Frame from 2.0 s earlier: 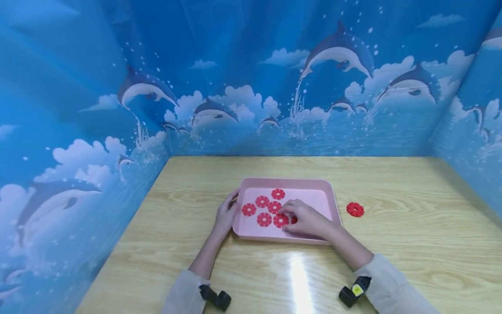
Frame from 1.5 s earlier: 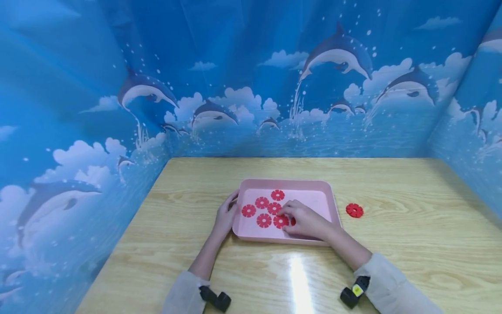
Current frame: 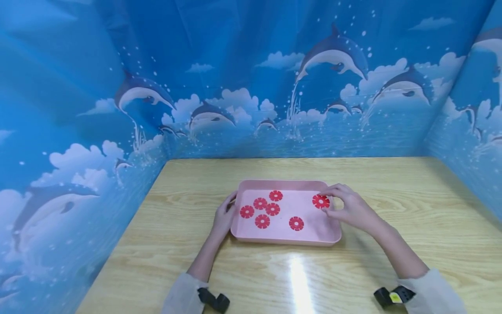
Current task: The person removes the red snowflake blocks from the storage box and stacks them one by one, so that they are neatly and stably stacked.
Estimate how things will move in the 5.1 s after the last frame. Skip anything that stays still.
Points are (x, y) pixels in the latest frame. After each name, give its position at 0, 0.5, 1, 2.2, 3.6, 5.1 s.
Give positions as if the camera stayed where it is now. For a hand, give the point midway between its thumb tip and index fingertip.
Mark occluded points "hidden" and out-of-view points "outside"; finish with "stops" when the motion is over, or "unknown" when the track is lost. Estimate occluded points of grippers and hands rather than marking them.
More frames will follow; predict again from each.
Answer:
red snowflake block: (321, 201) (344, 199) (357, 201) (352, 208) stops
right hand: (322, 204) (344, 202) (358, 204) (354, 209) (354, 209) (293, 202)

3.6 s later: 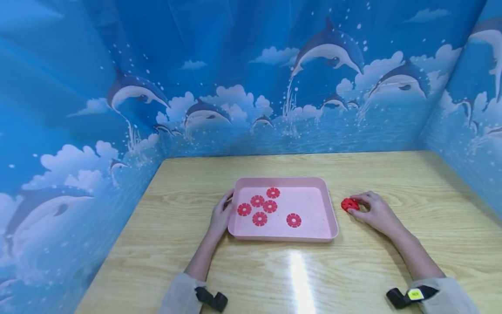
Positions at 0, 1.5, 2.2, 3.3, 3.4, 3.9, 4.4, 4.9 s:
red snowflake block: (270, 207) (270, 207) (270, 207) (271, 206) (271, 206) (286, 199) (312, 195) (337, 194)
right hand: (351, 205) (289, 199) (268, 208) (269, 208) (270, 207) (286, 201) (315, 198) (339, 198)

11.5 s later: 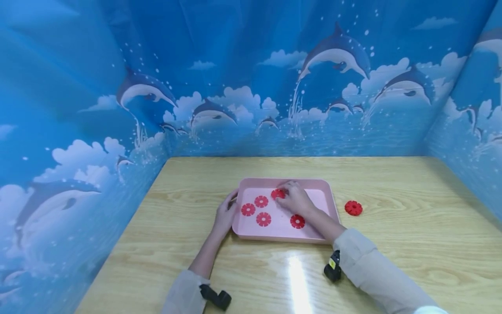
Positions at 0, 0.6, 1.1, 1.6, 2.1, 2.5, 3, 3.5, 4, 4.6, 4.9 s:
red snowflake block: (278, 194) (287, 193) (300, 193) (312, 195) (330, 196) (343, 196) (354, 198) (357, 202) stops
right hand: (275, 194) (285, 193) (299, 194) (313, 196) (331, 196) (344, 197) (355, 198) (358, 202) stops

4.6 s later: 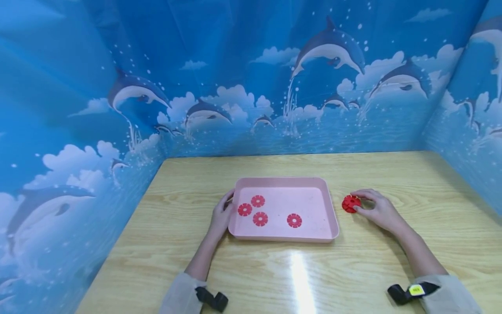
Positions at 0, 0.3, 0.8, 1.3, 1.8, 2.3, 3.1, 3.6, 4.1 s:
right hand: (352, 201) (351, 202) (351, 203) (351, 203) (352, 202) (352, 202) (302, 204) (265, 216) (259, 221)

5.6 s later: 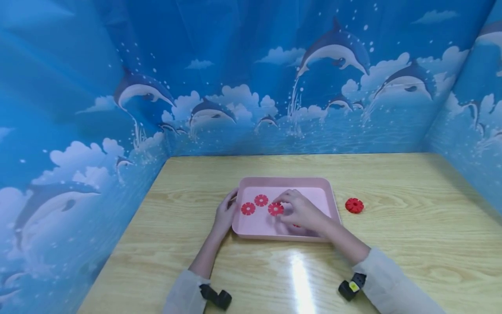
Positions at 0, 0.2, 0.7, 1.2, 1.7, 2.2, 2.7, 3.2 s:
red snowflake block: (276, 209) (283, 206) (303, 201) (324, 196) (344, 195) (356, 196) (360, 198) (358, 202)
right hand: (276, 211) (284, 209) (303, 204) (325, 199) (345, 198) (358, 198) (363, 200) (360, 203)

